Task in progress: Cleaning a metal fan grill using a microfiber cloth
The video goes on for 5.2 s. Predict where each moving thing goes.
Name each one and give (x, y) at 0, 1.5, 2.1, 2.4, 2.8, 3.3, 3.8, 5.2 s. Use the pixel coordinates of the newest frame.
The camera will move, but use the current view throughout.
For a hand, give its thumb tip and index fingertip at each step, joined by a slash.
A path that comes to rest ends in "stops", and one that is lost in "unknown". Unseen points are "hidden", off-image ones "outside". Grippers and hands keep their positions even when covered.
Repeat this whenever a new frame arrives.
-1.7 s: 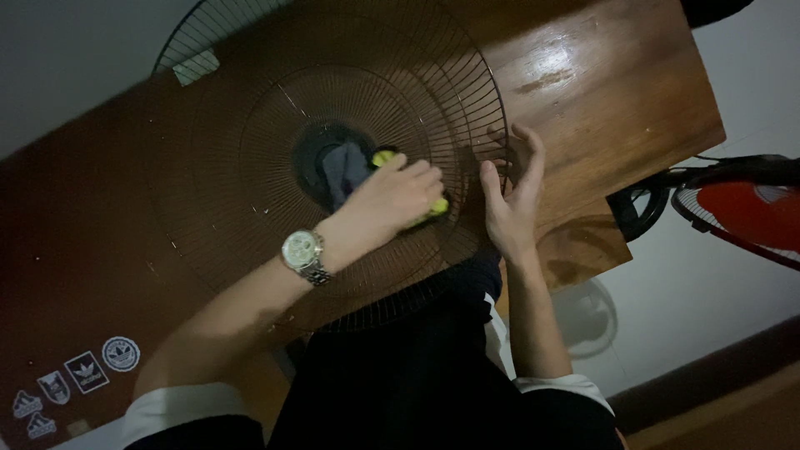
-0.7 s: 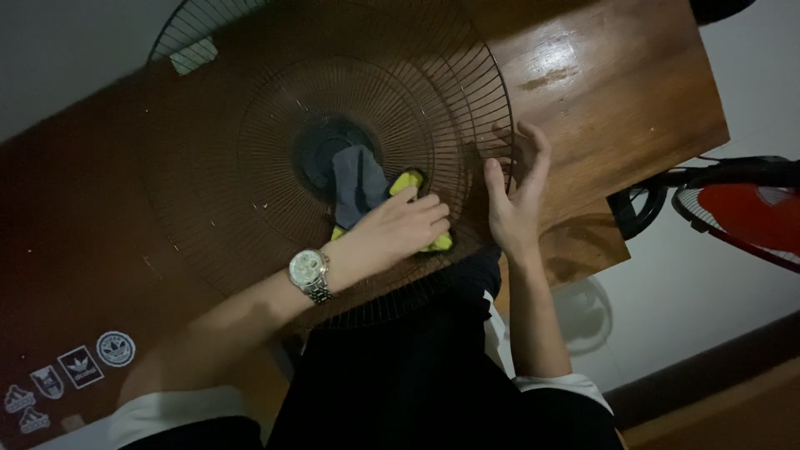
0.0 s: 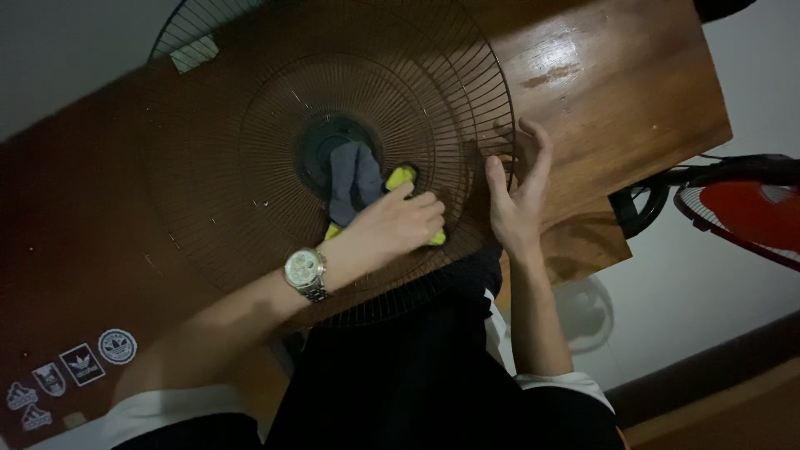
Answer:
gray and yellow microfiber cloth: (370, 195) (362, 194) (371, 201) (348, 179) (364, 207) (340, 183) (368, 198) (353, 179)
left hand: (439, 224)/(432, 234) (433, 224)/(422, 224) (437, 238)/(432, 244) (401, 197)/(392, 208) (428, 234)/(425, 226) (394, 203)/(380, 210) (421, 220)/(426, 224) (378, 202)/(401, 193)
right hand: (493, 154)/(525, 121) (489, 151)/(523, 118) (494, 152)/(524, 120) (494, 150)/(522, 119) (495, 147)/(521, 116) (490, 143)/(518, 110) (486, 112)/(499, 79) (478, 204)/(510, 157)

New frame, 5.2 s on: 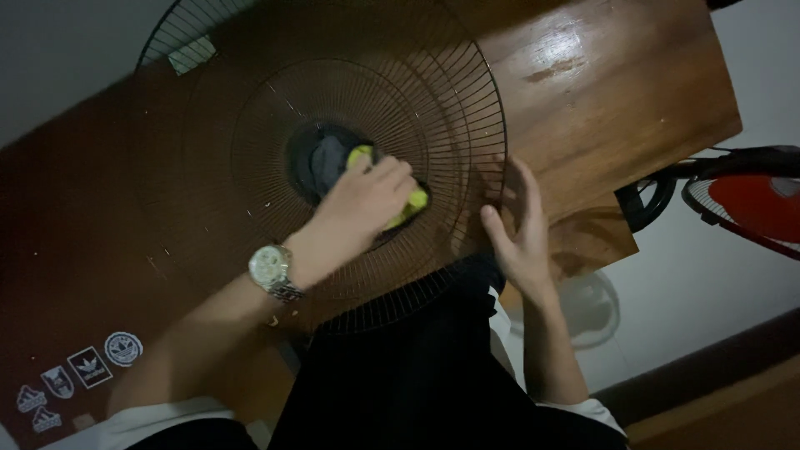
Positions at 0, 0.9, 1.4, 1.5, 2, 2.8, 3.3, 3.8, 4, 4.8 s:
gray and yellow microfiber cloth: (354, 179) (376, 192) (372, 192) (374, 194) (354, 180) (387, 192) (359, 178) (375, 191) (366, 187) (359, 178)
left hand: (379, 202)/(402, 193) (446, 202)/(435, 216) (435, 207)/(435, 218) (446, 208)/(434, 221) (404, 190)/(406, 198) (447, 196)/(445, 212) (402, 184)/(405, 191) (434, 202)/(436, 210) (425, 199)/(422, 205) (404, 200)/(416, 196)
right hand: (481, 203)/(513, 155) (483, 201)/(507, 160) (483, 201)/(507, 158) (483, 203)/(507, 160) (485, 203)/(506, 159) (490, 159)/(499, 114) (489, 155)/(498, 111) (491, 183)/(511, 136) (483, 214)/(502, 165) (485, 212)/(501, 168)

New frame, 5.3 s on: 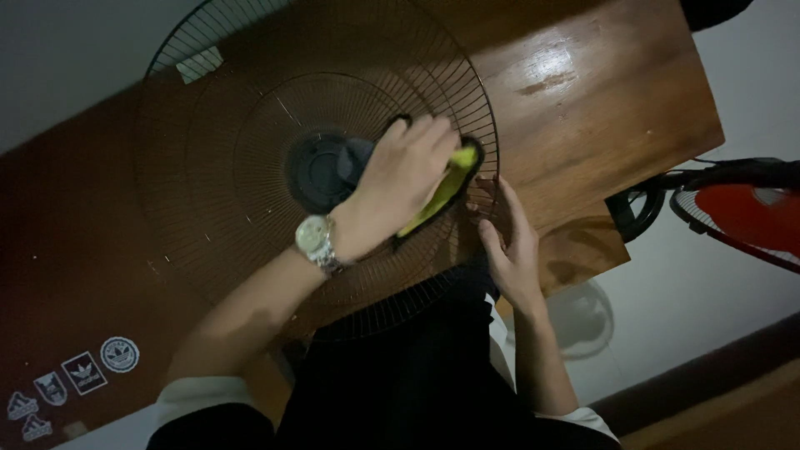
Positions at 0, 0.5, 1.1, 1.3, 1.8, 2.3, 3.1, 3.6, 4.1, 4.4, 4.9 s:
gray and yellow microfiber cloth: (408, 176) (411, 174) (408, 172) (408, 176) (366, 195) (332, 214) (354, 210) (361, 213) (354, 204) (390, 217) (380, 210)
left hand: (437, 164)/(450, 148) (464, 172)/(476, 159) (451, 178)/(469, 168) (448, 153)/(467, 150) (360, 195)/(370, 183) (382, 224)/(396, 216) (429, 223)/(420, 228) (423, 216)/(432, 222) (412, 206)/(413, 209) (463, 228)/(465, 225) (437, 220)/(449, 213)
right hand: (483, 218)/(499, 177) (484, 217)/(501, 174) (490, 212)/(504, 169) (485, 212)/(499, 169) (478, 217)/(499, 174) (470, 248)/(493, 212) (477, 237)/(490, 206) (476, 236)/(491, 205) (478, 236)/(491, 205) (489, 234)/(492, 205) (492, 227)/(489, 206)

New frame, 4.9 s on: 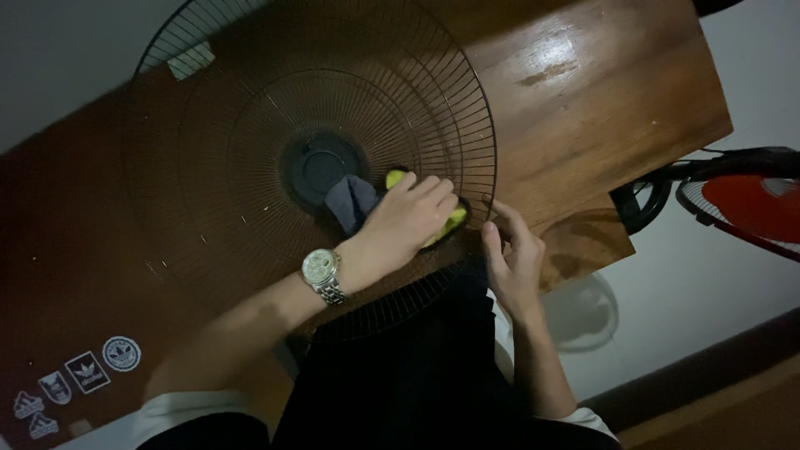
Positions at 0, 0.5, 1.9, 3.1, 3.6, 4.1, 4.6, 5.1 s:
gray and yellow microfiber cloth: (379, 207) (386, 213) (386, 229) (380, 222) (380, 223) (372, 214) (340, 231) (330, 206)
left hand: (437, 217)/(449, 210) (461, 218)/(459, 224) (480, 265)/(458, 252) (451, 239)/(453, 246) (457, 240)/(449, 242) (415, 226)/(427, 213) (337, 227)/(339, 214) (406, 212)/(406, 212)
right hand: (493, 223)/(490, 202) (493, 216)/(487, 206) (492, 218)/(486, 211) (491, 215)/(484, 212) (491, 215)/(485, 208) (491, 210)/(488, 203) (491, 194)/(489, 191) (497, 186)/(489, 176)

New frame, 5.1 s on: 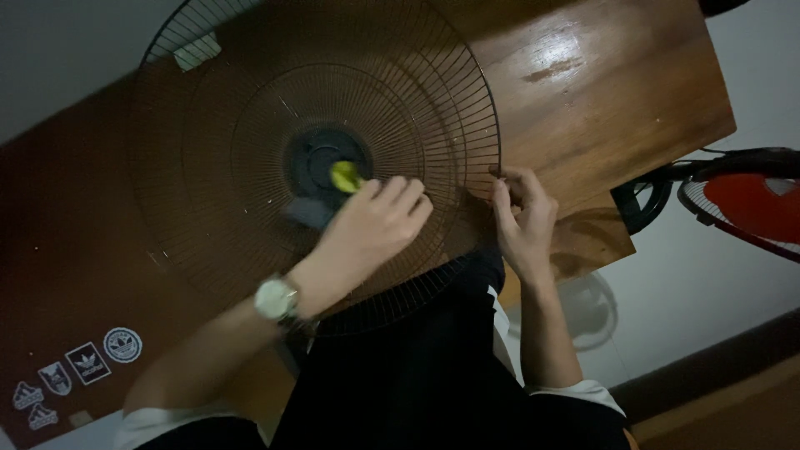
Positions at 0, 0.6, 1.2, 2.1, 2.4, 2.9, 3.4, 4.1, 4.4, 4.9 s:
gray and yellow microfiber cloth: (338, 198) (356, 194) (360, 199) (356, 196) (362, 199) (342, 184) (342, 191) (360, 203) (338, 183) (350, 192)
left hand: (413, 205)/(413, 205) (431, 204)/(424, 213) (442, 203)/(435, 213) (432, 208)/(423, 217) (446, 209)/(438, 219) (417, 198)/(412, 207) (411, 207)/(407, 218) (447, 225)/(437, 226) (412, 197)/(401, 209) (428, 213)/(416, 220)

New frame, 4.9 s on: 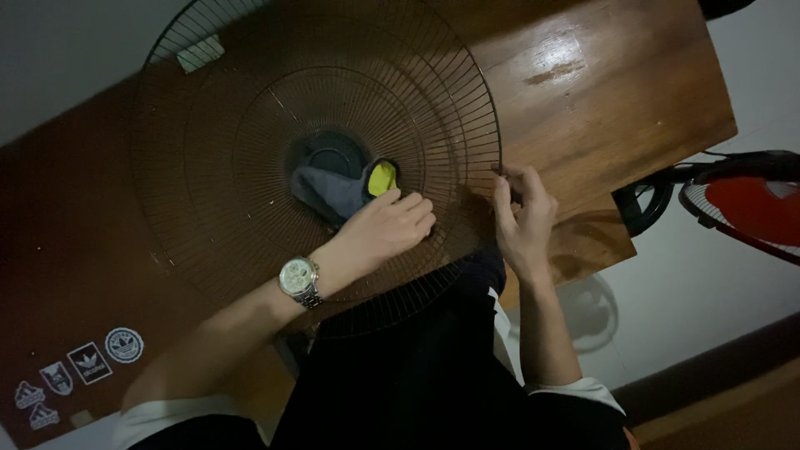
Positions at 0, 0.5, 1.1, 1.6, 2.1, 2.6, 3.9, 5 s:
gray and yellow microfiber cloth: (351, 194) (348, 191) (364, 205) (360, 209) (327, 217) (310, 270) (346, 206) (348, 204)
left hand: (429, 214)/(418, 221) (425, 203)/(415, 217) (450, 217)/(444, 224) (442, 227)/(436, 233) (378, 248)/(386, 236) (315, 272)/(316, 268) (428, 196)/(429, 197) (436, 212)/(426, 209)
right hand: (506, 176)/(497, 165) (507, 179)/(499, 168) (503, 177)/(497, 167) (501, 178)/(497, 170) (495, 191)/(498, 172) (499, 167)/(501, 150) (486, 190)/(500, 162) (487, 189)/(498, 162)

